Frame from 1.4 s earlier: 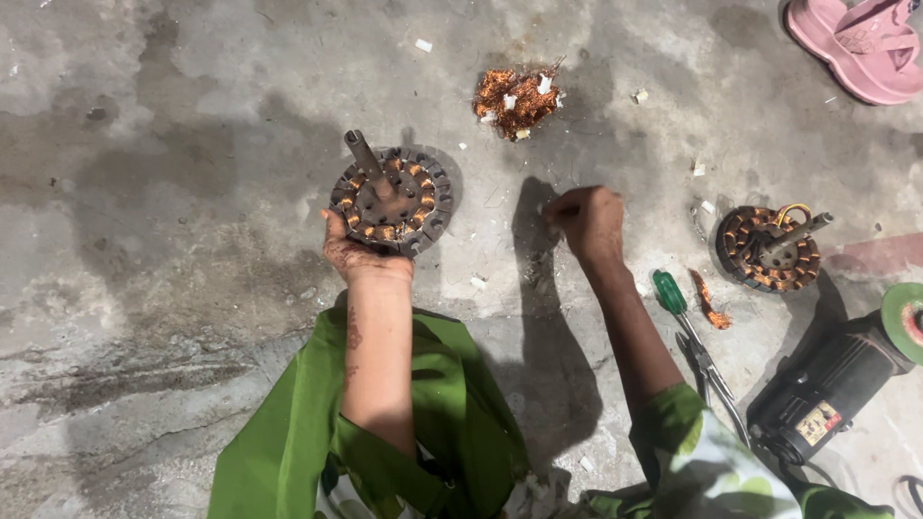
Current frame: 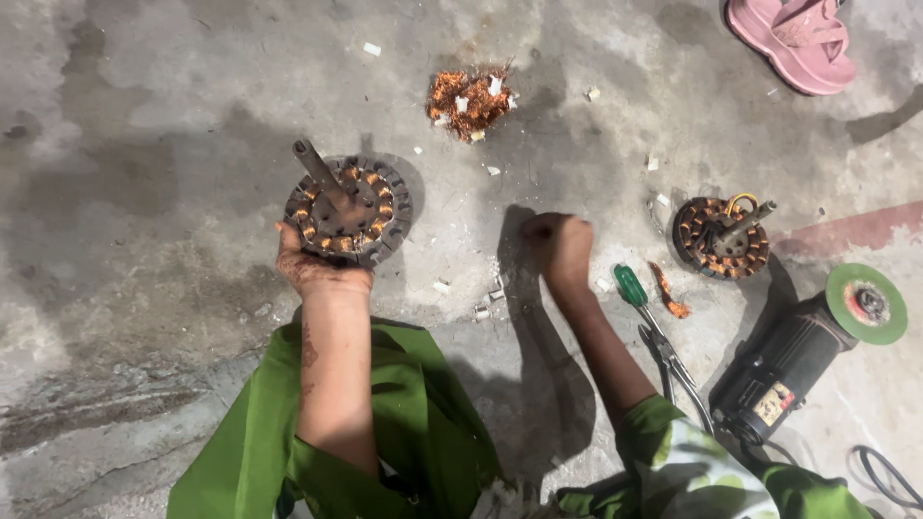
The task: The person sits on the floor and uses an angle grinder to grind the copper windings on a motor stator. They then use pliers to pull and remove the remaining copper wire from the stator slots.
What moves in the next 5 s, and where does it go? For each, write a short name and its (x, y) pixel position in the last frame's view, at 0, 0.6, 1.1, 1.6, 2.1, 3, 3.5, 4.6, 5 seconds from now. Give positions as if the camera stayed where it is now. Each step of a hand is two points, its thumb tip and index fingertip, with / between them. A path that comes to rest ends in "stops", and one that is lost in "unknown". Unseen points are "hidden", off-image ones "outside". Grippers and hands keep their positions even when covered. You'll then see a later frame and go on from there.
grey motor stator with shaft and copper windings: (345, 211) (356, 222) (351, 218) (332, 209) (325, 206) (347, 214) (357, 219) (461, 245) (443, 238)
green-handled screwdriver: (635, 294) (635, 294) (635, 294) (635, 294) (600, 308) (586, 283) (586, 283) (588, 295) (610, 282)
small strand bundle of copper wire: (668, 293) (668, 293) (668, 293) (660, 279) (616, 297) (572, 175) hidden hidden hidden
left hand: (277, 225)/(314, 189) (287, 234)/(325, 199) (278, 227)/(320, 195) (266, 218)/(303, 178) (259, 215)/(295, 183) (277, 223)/(315, 190) (285, 226)/(323, 197) (414, 206)/(425, 211) (400, 201)/(411, 208)
right hand: (538, 231)/(527, 228) (450, 109)/(460, 89) (441, 123)/(461, 79) (645, 278)/(659, 264) (617, 313)/(616, 306) (570, 185)/(571, 180) (465, 125)/(457, 96) (536, 266)/(545, 236) (598, 283)/(588, 258)

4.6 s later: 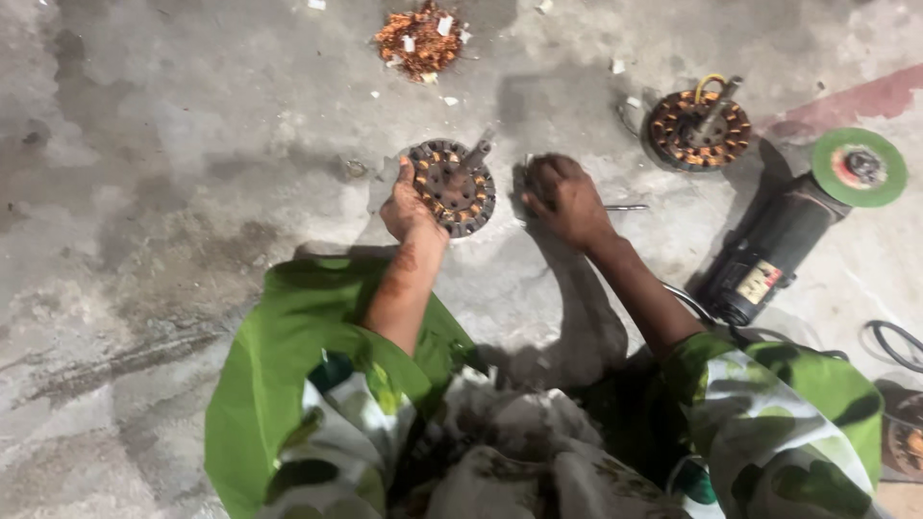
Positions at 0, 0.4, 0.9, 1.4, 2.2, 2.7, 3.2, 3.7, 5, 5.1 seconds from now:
grey motor stator with shaft and copper windings: (448, 187) (433, 185) (453, 174) (456, 169) (458, 179) stops
angle grinder with green disc: (786, 235) (786, 235) (786, 235) (770, 221) (803, 232) (807, 223) (820, 220) outside outside (920, 237)
green-handled screwdriver: (565, 206) (593, 195) (623, 174) stops
left hand: (401, 159)/(415, 164) (389, 158)/(403, 165) (416, 150)/(420, 154) (464, 178)/(423, 123) (664, 255)/(630, 225) (710, 251)/(667, 211) (718, 262)/(682, 224) (733, 285)/(718, 209) (698, 285)/(703, 251) (695, 281)/(700, 251)
right hand: (525, 197)/(530, 164) (592, 203)/(578, 180) (660, 195)/(674, 169) (678, 229)/(768, 223) (691, 210)/(691, 208) (714, 201)/(700, 198) (746, 175)/(722, 177) (895, 218)/(803, 164) (875, 211)/(804, 174) (854, 200)/(790, 167)

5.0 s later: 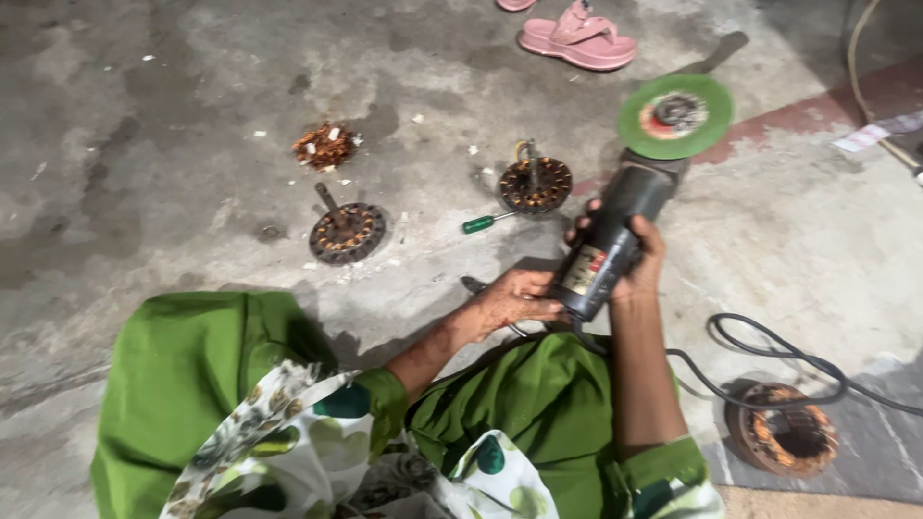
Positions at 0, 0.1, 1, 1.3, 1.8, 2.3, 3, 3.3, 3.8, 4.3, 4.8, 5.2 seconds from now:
angle grinder with green disc: (627, 213) (617, 217) (632, 219) (634, 216) (618, 224) (621, 231) (613, 227) (609, 232) (627, 224) (630, 225) (627, 227) (561, 214)
left hand: (557, 308)/(570, 284) (554, 305)/(567, 284) (556, 296)/(566, 275) (557, 295)/(566, 272) (535, 298)/(548, 283) (541, 303)/(551, 290) (536, 305)/(548, 286) (537, 307)/(536, 287) (553, 299)/(567, 289) (560, 300)/(573, 288) (501, 283)/(512, 274) (340, 222)/(332, 203)
right hand: (639, 217)/(594, 201) (634, 214)/(592, 200) (649, 220)/(605, 203) (648, 218)/(618, 194) (636, 223)/(598, 203) (640, 225)/(597, 208) (629, 227)/(590, 209) (628, 228)/(593, 210) (643, 219)/(608, 208) (642, 215)/(616, 206) (638, 220)/(603, 216) (551, 217)/(538, 213)

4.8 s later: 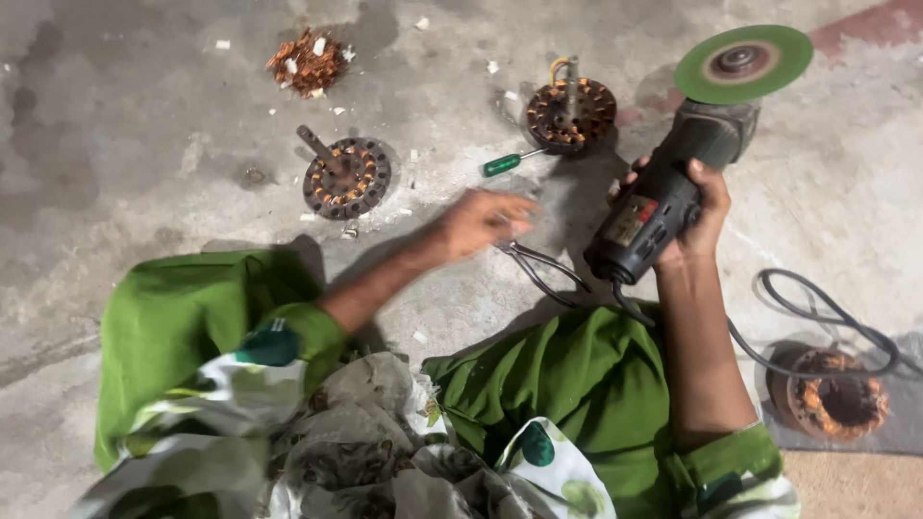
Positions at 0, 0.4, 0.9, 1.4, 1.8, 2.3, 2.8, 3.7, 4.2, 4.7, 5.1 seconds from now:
grey motor stator with shaft and copper windings: (346, 177) (353, 177) (374, 175) (380, 174) (376, 175) (370, 173) (368, 172) (366, 172) (363, 172) stops
angle grinder with green disc: (681, 170) (606, 154) (498, 162) (490, 198) (460, 224) (448, 226) (444, 224) stops
left hand: (525, 230)/(536, 219) (337, 159)/(325, 136) (342, 178)/(309, 160) (359, 190)/(343, 178) (354, 190)/(341, 177) (350, 185)/(340, 172) (350, 179)/(336, 170) (355, 186)/(339, 174) (354, 188)/(341, 175) (352, 189)/(334, 176) (350, 191)/(334, 176)
right hand: (697, 162)/(651, 154) (596, 159)/(575, 151) (479, 175)/(486, 164) (465, 222)/(472, 193) (447, 242)/(447, 224) (435, 243)/(436, 224) (431, 242)/(436, 220) (427, 237)/(432, 224) stops

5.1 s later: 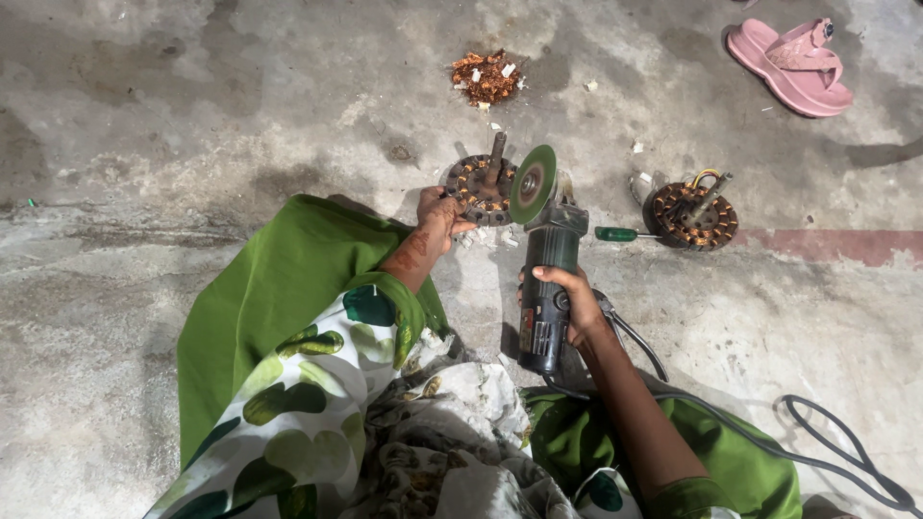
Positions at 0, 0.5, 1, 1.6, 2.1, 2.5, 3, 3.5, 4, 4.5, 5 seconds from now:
left hand: (467, 201)/(454, 181) (463, 201)/(451, 184) (467, 203)/(453, 185) (486, 204)/(480, 197) (485, 208)/(480, 201) (487, 207)/(482, 200) (488, 207)/(484, 200) (489, 206)/(486, 201) stops

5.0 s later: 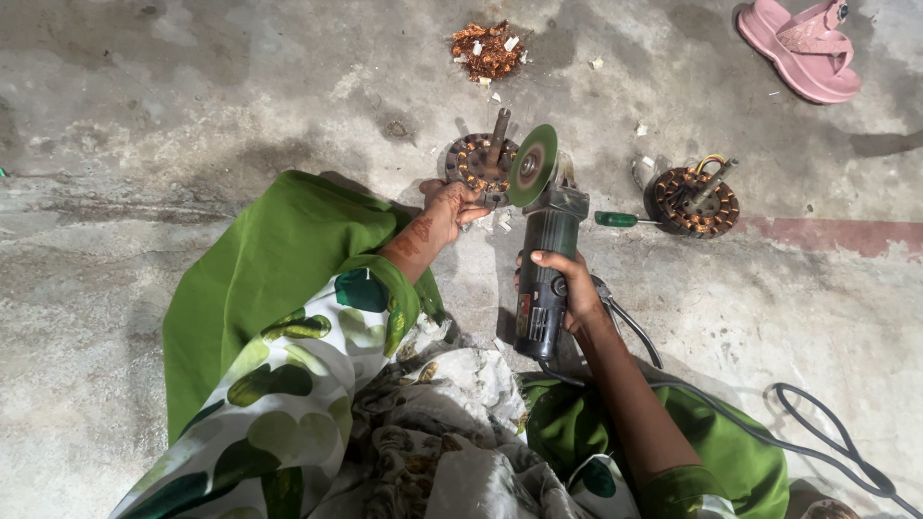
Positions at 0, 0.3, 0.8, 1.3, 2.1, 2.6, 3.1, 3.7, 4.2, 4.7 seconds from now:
left hand: (493, 186)/(491, 183) (496, 185)/(495, 181) (482, 166)/(478, 172) (471, 160)/(471, 164) (473, 161)/(470, 166) (473, 161)/(470, 167) (473, 161)/(470, 168) (475, 160)/(470, 167) (465, 158)/(458, 158) (461, 152)/(457, 149)

